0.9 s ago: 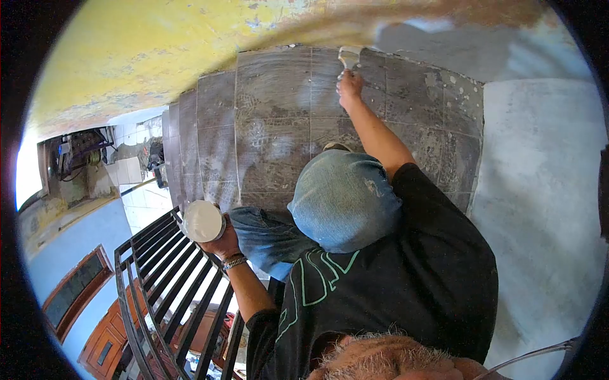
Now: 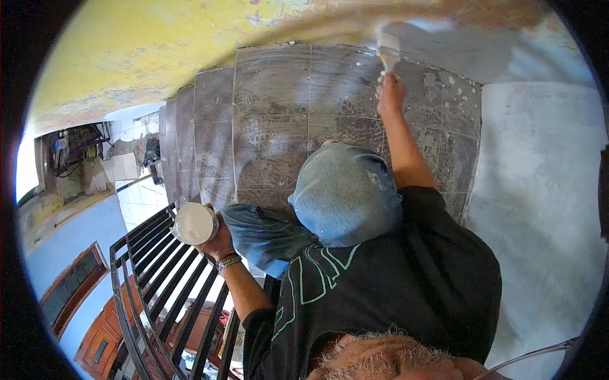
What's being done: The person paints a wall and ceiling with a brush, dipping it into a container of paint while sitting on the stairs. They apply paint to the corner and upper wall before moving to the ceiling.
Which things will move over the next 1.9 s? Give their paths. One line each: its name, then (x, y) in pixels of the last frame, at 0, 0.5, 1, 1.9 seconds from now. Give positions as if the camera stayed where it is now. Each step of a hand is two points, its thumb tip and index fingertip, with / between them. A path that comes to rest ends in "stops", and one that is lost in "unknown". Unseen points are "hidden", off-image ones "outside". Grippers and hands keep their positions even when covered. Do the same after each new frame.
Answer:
white-handled paintbrush: (388, 54) (345, 54) (378, 45) (354, 57)
left hand: (189, 229)/(189, 210) (192, 229)/(194, 209) (209, 226)/(205, 210) (201, 227)/(205, 207)
right hand: (388, 70)/(382, 74) (346, 69)/(345, 73) (381, 57)/(377, 62) (349, 64)/(348, 67)

